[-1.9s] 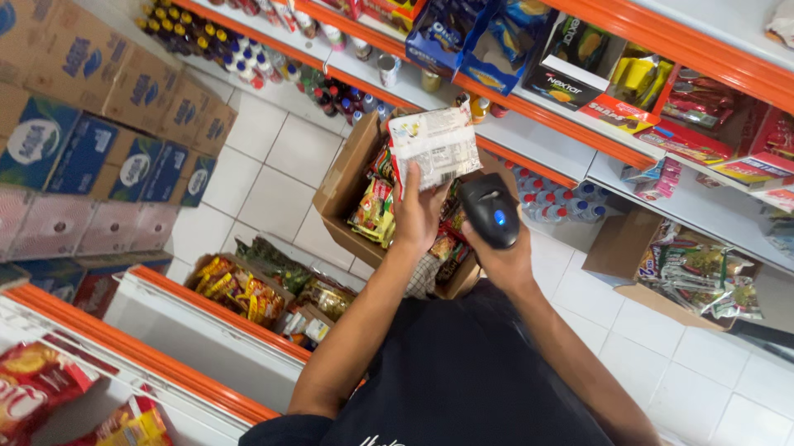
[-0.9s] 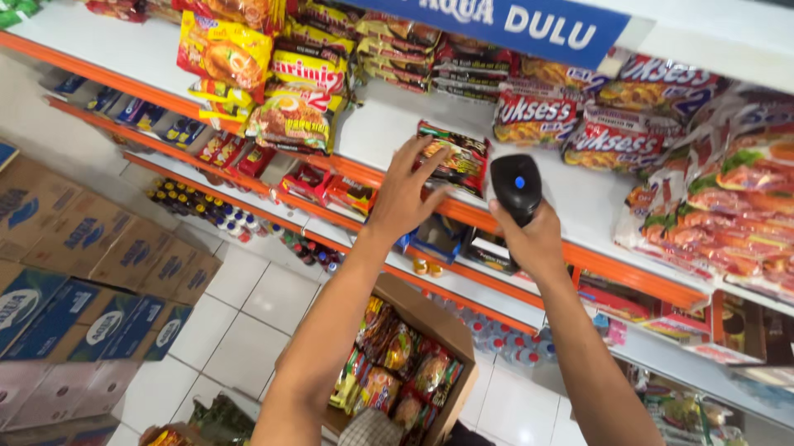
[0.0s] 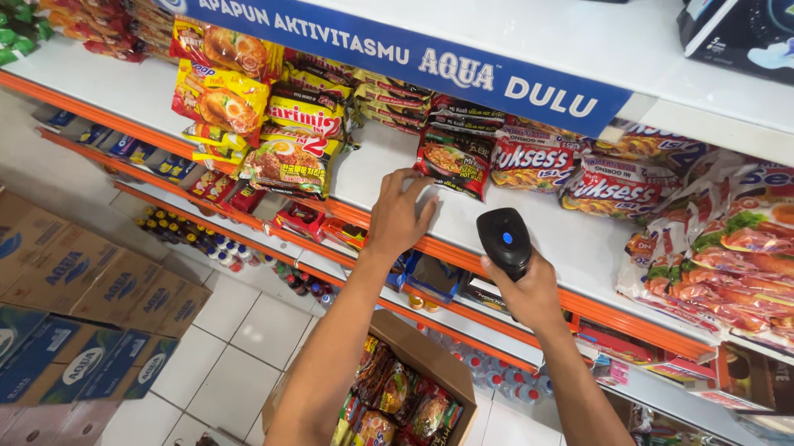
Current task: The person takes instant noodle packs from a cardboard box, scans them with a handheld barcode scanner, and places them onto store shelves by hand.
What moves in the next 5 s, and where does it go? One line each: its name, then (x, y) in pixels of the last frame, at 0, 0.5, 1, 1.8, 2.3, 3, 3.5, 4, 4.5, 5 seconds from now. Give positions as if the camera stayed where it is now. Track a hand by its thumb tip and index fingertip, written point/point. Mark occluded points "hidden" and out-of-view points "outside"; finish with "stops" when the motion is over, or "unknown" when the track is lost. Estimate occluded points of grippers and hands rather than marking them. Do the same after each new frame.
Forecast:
black handheld barcode scanner: (505, 242) (499, 258) (480, 403) (476, 407) (480, 402) (455, 407) (471, 409) (465, 407) (462, 393) (420, 409)
red and black noodle pack: (431, 413) (431, 413) (431, 413) (431, 413) (430, 420) (401, 419) (387, 418) (390, 419) (395, 400) (361, 352)
left hand: (435, 200)/(432, 179) (429, 245)/(431, 223) outside/(413, 430) outside/(421, 431) (414, 425)/(418, 405) (404, 438)/(411, 435) (389, 437)/(395, 431) (393, 438)/(395, 426) (395, 420)/(398, 406) (355, 369)/(364, 359)
right hand: (484, 260)/(497, 252) (477, 279)/(491, 271) (463, 416)/(461, 412) (465, 415)/(465, 410) (466, 411)/(466, 400) (434, 425)/(444, 404) (470, 427)/(478, 399) (474, 425)/(473, 394) (439, 412)/(450, 391) (397, 423)/(404, 420)

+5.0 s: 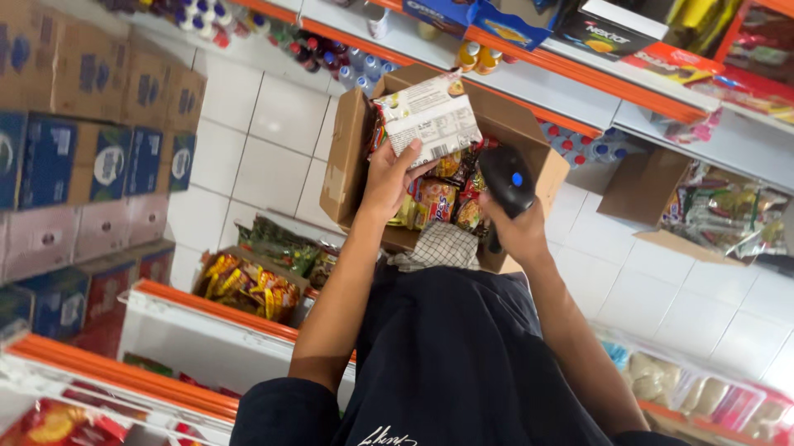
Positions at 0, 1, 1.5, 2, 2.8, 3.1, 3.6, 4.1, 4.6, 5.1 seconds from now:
black handheld barcode scanner: (506, 180) (577, 111) outside outside (582, 157) (548, 205) (549, 206) (528, 195) (569, 171) (579, 148)
red and black noodle pack: (429, 119) (517, 73) outside outside hidden hidden hidden hidden hidden hidden
dark Indomie Hype Abis noodle pack: (418, 134) (418, 134) (418, 134) (418, 134) (418, 134) (418, 134) (421, 127) (435, 147) (479, 166) (489, 187)
left hand: (414, 143)/(419, 131) (504, 157)/(486, 71) outside outside (481, 128)/(481, 126) (469, 183)/(467, 170) (437, 162)/(425, 131) (407, 150)/(420, 150) (441, 157)/(451, 166) (457, 165)/(474, 161)
right hand: (479, 198)/(484, 194) (495, 133)/(535, 92) outside outside (546, 162)/(552, 152) (524, 208)/(525, 203) (525, 210)/(526, 207) (503, 202)/(509, 190) (519, 184)/(544, 169) (531, 180)/(551, 154)

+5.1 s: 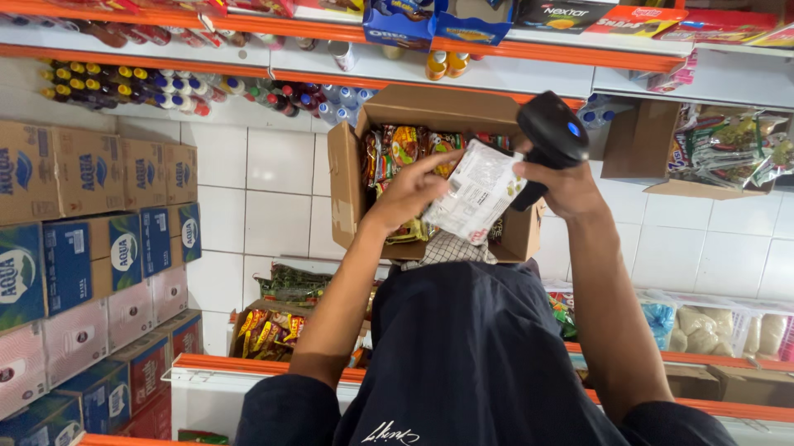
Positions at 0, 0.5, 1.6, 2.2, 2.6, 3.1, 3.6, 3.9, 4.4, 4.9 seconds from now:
black handheld barcode scanner: (552, 131) (537, 151) (471, 190) (538, 139) (568, 117) (630, 119) (679, 154) (733, 173) outside outside
dark Indomie Hype Abis noodle pack: (475, 191) (454, 139) (418, 106) (443, 129) (468, 143) (518, 136) (580, 169) (637, 180) outside outside
left hand: (440, 177)/(456, 167) (437, 162)/(442, 146) (399, 133)/(404, 111) (457, 185)/(467, 161) (427, 147)/(403, 89) (468, 144)/(458, 94) (512, 148)/(508, 117) (571, 172)/(575, 138) outside outside
right hand: (514, 173)/(526, 144) (503, 163)/(517, 144) (449, 214)/(457, 197) (482, 164)/(509, 129) (517, 155)/(541, 113) (575, 138)/(601, 103) (625, 168)/(659, 131) (684, 186)/(710, 155) outside outside

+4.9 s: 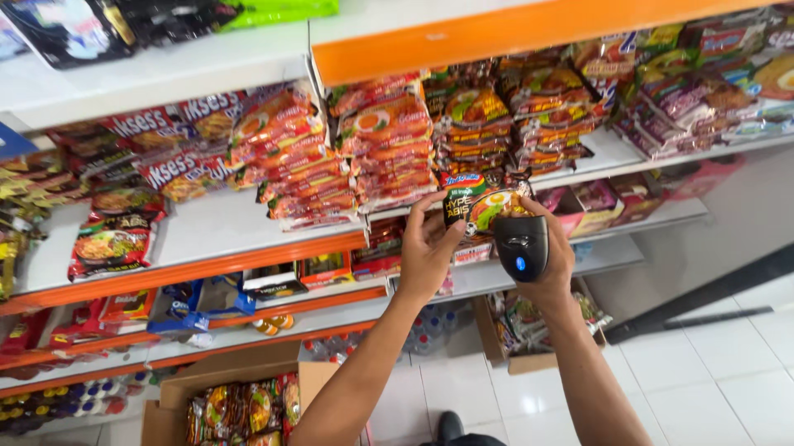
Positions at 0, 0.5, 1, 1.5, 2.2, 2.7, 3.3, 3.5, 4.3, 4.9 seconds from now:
black handheld barcode scanner: (521, 248) (522, 126) (465, 145) (467, 208) (335, 377) (311, 376) (299, 383) (283, 386) (295, 359) (323, 329)
dark Indomie Hype Abis noodle pack: (484, 204) (489, 94) (483, 79) (475, 78) hidden hidden hidden hidden hidden hidden
yellow Indomie Ayam Bawang noodle pack: outside outside outside outside outside outside outside outside (137, 434) (191, 426)
left hand: (463, 224)/(446, 192) (462, 193)/(457, 164) (455, 203)/(461, 177) (435, 234)/(441, 220) (330, 433)/(320, 427) (279, 428)/(266, 414) (244, 433)/(229, 429) (219, 436)/(246, 426) (235, 424)/(235, 403) (279, 414)/(270, 396)
right hand: (500, 238)/(514, 216) (512, 133)/(535, 92) (474, 139)/(480, 106) (457, 205)/(474, 174) (335, 399)/(337, 386) (303, 397)/(306, 385) (292, 403)/(301, 396) (272, 409)/(279, 395) (283, 385)/(285, 364) (317, 360)/(315, 342)

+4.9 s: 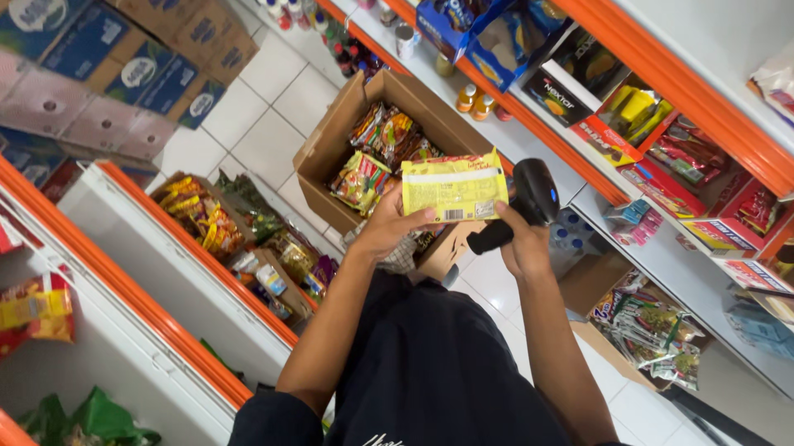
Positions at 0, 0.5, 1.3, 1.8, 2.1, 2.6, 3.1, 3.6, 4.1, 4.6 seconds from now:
black handheld barcode scanner: (533, 192) (455, 218) (402, 140) (428, 89) (424, 3) outside outside outside outside outside
yellow Indomie Ayam Bawang noodle pack: (454, 188) (426, 144) (397, 125) (392, 104) outside outside outside outside outside outside
left hand: (433, 210)/(433, 184) (406, 165)/(402, 146) (362, 136)/(364, 103) (330, 89)/(337, 34) outside outside outside outside outside outside
right hand: (498, 207)/(511, 192) (435, 235)/(441, 225) (363, 140)/(389, 131) (401, 94)/(408, 79) outside outside outside outside outside (365, 7)/outside

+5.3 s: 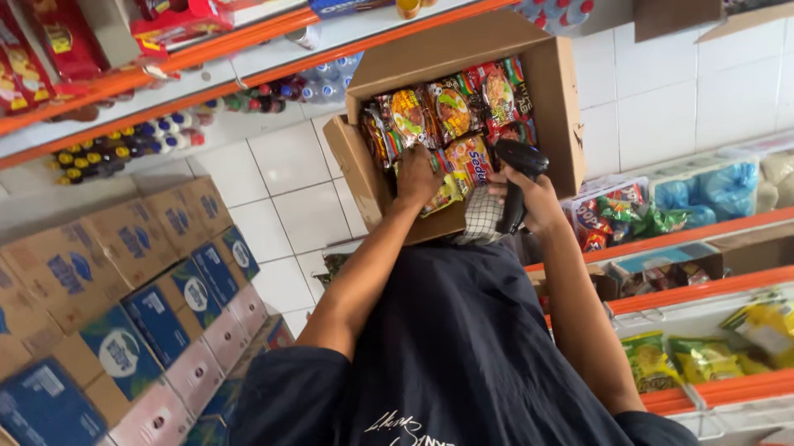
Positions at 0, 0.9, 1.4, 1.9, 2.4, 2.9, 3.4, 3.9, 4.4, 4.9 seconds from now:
black handheld barcode scanner: (520, 161) (500, 153) (524, 131) (510, 149) (510, 170) (434, 223) (463, 88) outside outside outside
yellow Indomie Ayam Bawang noodle pack: (437, 188) (433, 164) (444, 154) (419, 133) (407, 128) (383, 120) (347, 94) outside outside outside
left hand: (443, 174)/(427, 160) (431, 171)/(411, 168) (454, 203)/(459, 186) (402, 171)/(410, 152) (371, 162)/(386, 133) (354, 162)/(360, 123) (377, 176)/(321, 138) outside outside outside
right hand: (509, 168)/(503, 168) (488, 164)/(484, 166) (479, 159)/(498, 125) (466, 170)/(489, 140) (479, 187)/(482, 182) (419, 248)/(427, 227) (379, 155)/(407, 73) outside outside outside

